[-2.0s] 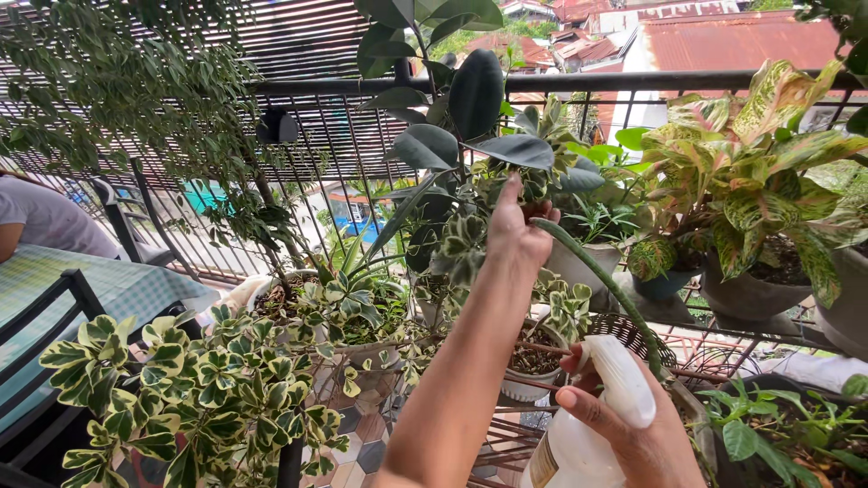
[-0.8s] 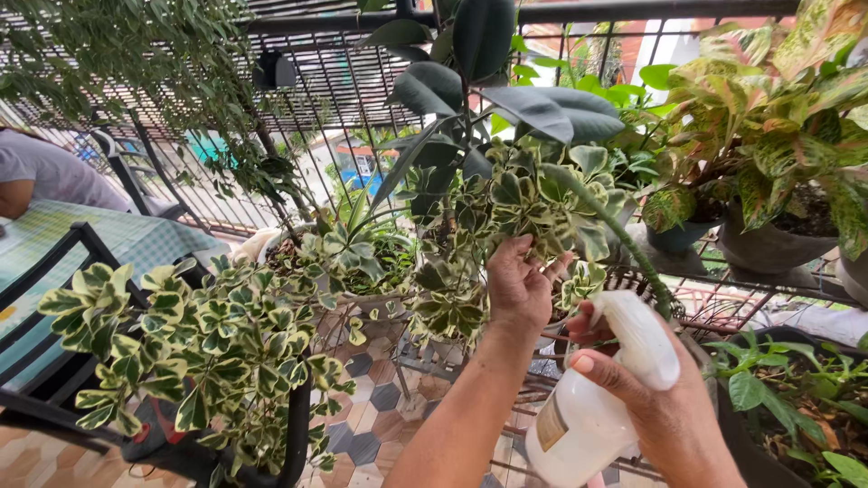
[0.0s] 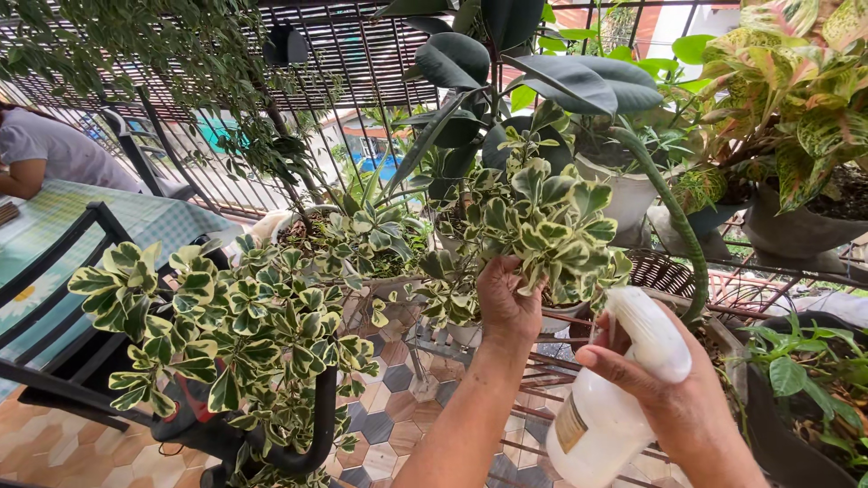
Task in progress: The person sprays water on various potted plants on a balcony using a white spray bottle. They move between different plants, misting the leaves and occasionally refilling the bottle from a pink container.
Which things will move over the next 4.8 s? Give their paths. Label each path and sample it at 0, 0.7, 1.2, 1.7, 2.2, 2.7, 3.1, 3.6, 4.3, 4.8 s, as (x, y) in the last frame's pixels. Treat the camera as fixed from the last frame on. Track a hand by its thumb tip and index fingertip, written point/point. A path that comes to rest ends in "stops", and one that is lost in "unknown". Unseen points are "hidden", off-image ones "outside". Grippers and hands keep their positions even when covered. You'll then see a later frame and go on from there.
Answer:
white spray bottle: (610, 393) (657, 356) (626, 392) (609, 419) (606, 425) (604, 425) (610, 418) (638, 388) (864, 325) (817, 231)
variegated leafy plant branch: (553, 228) (544, 244) (543, 222) (551, 225) (565, 210) (576, 209) (594, 209) (572, 201) (609, 152) (609, 152)
left hand: (512, 257)/(515, 246) (507, 275)/(504, 264) (504, 258)/(502, 256) (507, 257)/(510, 245) (532, 251)/(536, 241) (545, 251)/(538, 245) (571, 254)/(557, 253) (540, 247)/(530, 245) (493, 77)/(475, 66) (572, 78)/(527, 58)
right hand: (585, 353)/(605, 322) (620, 304)/(626, 278) (597, 352)/(610, 314) (582, 400)/(603, 348) (579, 405)/(599, 353) (575, 403)/(595, 354) (591, 393)/(611, 351) (587, 390)/(615, 349) (865, 253)/(821, 243) (798, 116)/(737, 136)

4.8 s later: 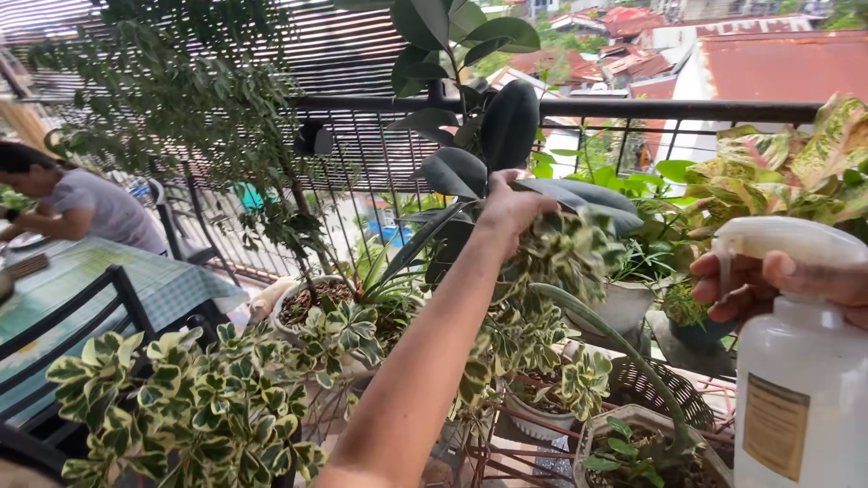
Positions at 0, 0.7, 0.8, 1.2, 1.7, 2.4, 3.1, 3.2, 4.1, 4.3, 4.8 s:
white spray bottle: (797, 380) (737, 341) (737, 335) (705, 328) (696, 342) (738, 330) (741, 312) (723, 296) (655, 220) (660, 237) (655, 272)
dark-leaved rubber plant: (491, 176) (480, 190) (482, 190) (479, 190) (479, 183) (486, 183) (489, 179) (489, 178) (484, 181) stops
left hand: (554, 199)/(515, 175) (550, 251)/(512, 227) (556, 260)/(511, 228) (560, 261)/(501, 222) (570, 264)/(484, 209) (558, 272)/(474, 211) (561, 267)/(477, 210) (569, 258)/(485, 207) (582, 251)/(513, 205) (576, 237)/(502, 200) (398, 210)/(410, 234)
right hand: (764, 263)/(713, 269) (669, 271)/(665, 252) (660, 268)/(663, 255) (621, 276)/(632, 256) (619, 292)/(626, 270) (661, 258)/(671, 252) (671, 245)/(684, 230) (659, 233)/(668, 217) (607, 152)/(615, 141) (598, 170)/(610, 157) (585, 211)/(596, 196)

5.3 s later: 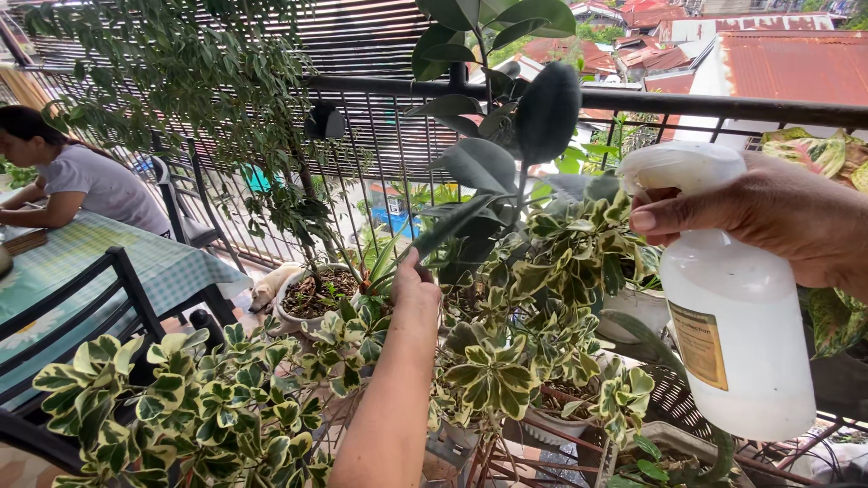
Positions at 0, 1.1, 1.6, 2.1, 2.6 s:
white spray bottle: (730, 298) (725, 253) (704, 232) (665, 234) (638, 247)
dark-leaved rubber plant: (522, 176) (510, 178) (525, 173) (548, 185) (535, 185)
left hand: (406, 248)/(410, 255) (399, 191)/(334, 217) (440, 122)/(402, 137) (493, 164)/(492, 179) (482, 164)/(486, 165)
right hand: (636, 229)/(642, 206) (632, 175)/(651, 159) (606, 169)/(630, 158) (574, 177)/(606, 175) (551, 190)/(577, 180)

